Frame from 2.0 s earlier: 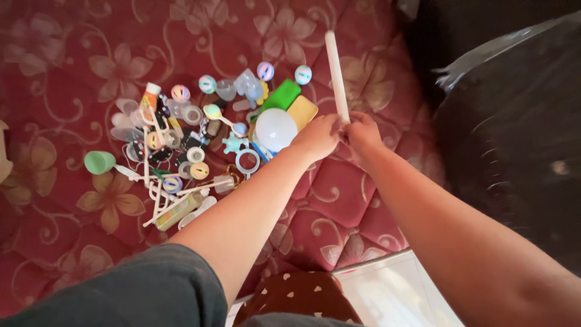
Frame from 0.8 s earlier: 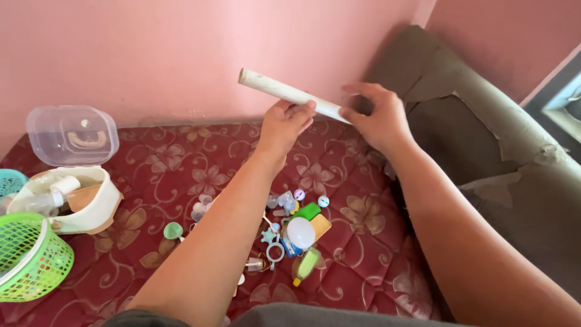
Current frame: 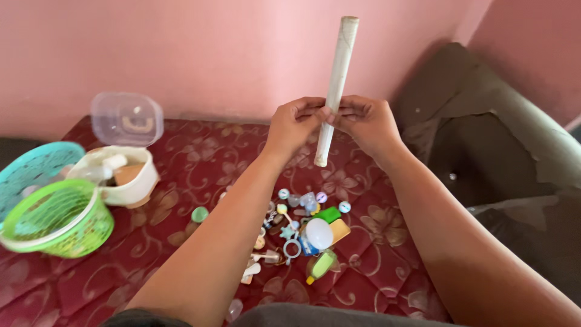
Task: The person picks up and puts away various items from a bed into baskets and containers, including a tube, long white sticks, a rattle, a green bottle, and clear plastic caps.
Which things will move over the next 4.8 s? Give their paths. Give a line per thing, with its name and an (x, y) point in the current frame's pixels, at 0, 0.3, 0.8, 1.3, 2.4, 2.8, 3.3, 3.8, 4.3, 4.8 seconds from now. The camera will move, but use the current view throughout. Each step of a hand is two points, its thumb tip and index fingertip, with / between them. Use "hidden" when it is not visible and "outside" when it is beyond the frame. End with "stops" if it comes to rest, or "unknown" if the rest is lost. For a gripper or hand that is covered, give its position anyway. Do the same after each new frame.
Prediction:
white tube: (336, 91) (280, 97) (122, 106) outside outside outside outside outside outside outside
left hand: (324, 112)/(325, 105) (272, 118)/(272, 111) (119, 133)/(121, 124) outside outside outside outside outside outside outside
right hand: (327, 117)/(328, 106) (278, 125)/(276, 113) (130, 137)/(122, 124) outside outside outside outside outside outside outside

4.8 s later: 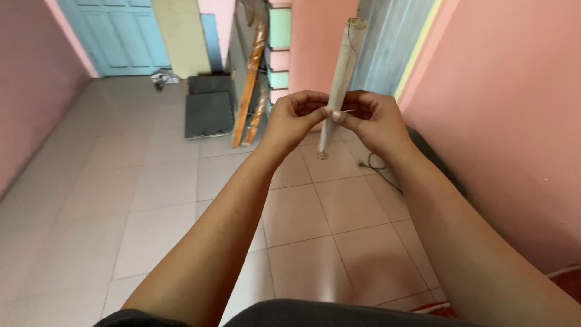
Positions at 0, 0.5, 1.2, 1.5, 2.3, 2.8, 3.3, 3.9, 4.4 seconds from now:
white tube: (340, 88) (352, 58) (446, 31) (493, 32) outside outside outside outside outside
left hand: (328, 109)/(328, 100) (340, 71)/(343, 67) (417, 44)/(423, 41) (460, 46)/(468, 43) (579, 72)/outside outside outside outside outside
right hand: (336, 114)/(336, 99) (345, 73)/(347, 65) (433, 38)/(435, 35) (477, 42)/(486, 42) outside outside outside outside outside

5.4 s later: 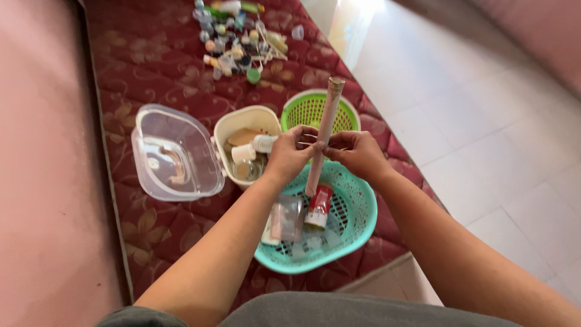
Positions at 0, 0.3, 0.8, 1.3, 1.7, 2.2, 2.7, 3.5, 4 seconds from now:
white tube: (324, 136) (304, 168) (299, 193) (294, 207) (300, 209) (313, 230) stops
left hand: (322, 144)/(319, 134) (309, 176)/(306, 170) (303, 202)/(302, 195) (302, 217)/(297, 208) (301, 219)/(296, 210) (308, 192)/(301, 181) (329, 140)/(316, 115) (395, 76)/(380, 25) (514, 95)/(502, 48)
right hand: (325, 150)/(326, 145) (312, 182)/(311, 176) (308, 201)/(309, 200) (299, 210)/(302, 210) (300, 212)/(303, 211) (311, 186)/(314, 177) (343, 134)/(351, 118) (435, 66)/(454, 37) (554, 101)/outside

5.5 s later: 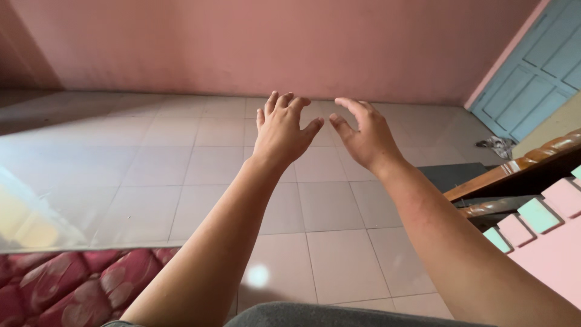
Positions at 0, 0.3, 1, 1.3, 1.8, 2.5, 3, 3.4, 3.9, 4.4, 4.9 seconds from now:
left hand: (322, 121)/(305, 103) (312, 99)/(299, 84) (271, 51)/(261, 39) (203, 32)/(188, 20) outside outside outside unknown
right hand: (332, 116)/(338, 99) (321, 92)/(329, 79) (281, 46)/(287, 35) (211, 22)/(216, 12) outside outside outside outside unknown

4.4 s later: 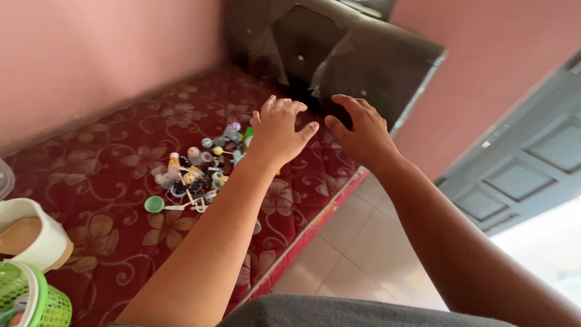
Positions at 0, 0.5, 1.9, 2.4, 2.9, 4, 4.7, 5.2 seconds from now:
long white plastic stick: hidden hidden (205, 184) (210, 213) (213, 233) (204, 192) (168, 112) (167, 42)
long white plastic stick: hidden hidden (220, 191) (220, 191) (224, 209) (213, 186) (182, 99) (181, 34)
left hand: (315, 126)/(301, 107) (245, 72)/(232, 61) (185, 154)/(177, 154) (207, 207)/(203, 207) (215, 229)/(216, 228) (205, 199)/(202, 197) (162, 119)/(156, 119) (144, 48)/(132, 46)
right hand: (329, 118)/(337, 96) (267, 67)/(269, 51) (211, 138)/(201, 134) (225, 180)/(219, 179) (236, 204)/(231, 204) (227, 188)/(224, 188) (190, 112)/(186, 111) (183, 54)/(180, 56)

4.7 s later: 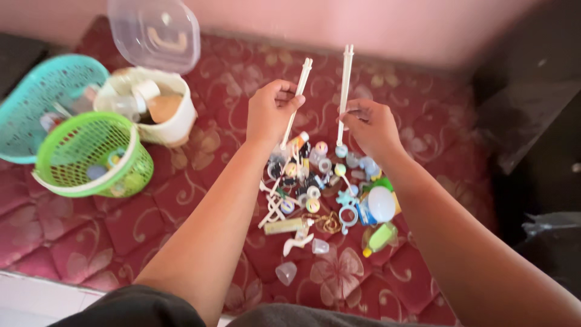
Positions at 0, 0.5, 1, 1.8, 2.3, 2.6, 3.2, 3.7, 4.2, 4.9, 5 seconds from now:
long white plastic stick: (296, 104) outside outside outside outside outside hidden hidden hidden hidden hidden
long white plastic stick: (344, 95) outside outside outside outside outside hidden hidden hidden hidden hidden
left hand: (301, 100)/(295, 93) outside outside outside outside outside unknown
right hand: (343, 117)/(342, 110) (390, 31)/(385, 31) (426, 1)/(415, 1) (340, 7)/(333, 0) (79, 27)/(79, 22) outside outside unknown

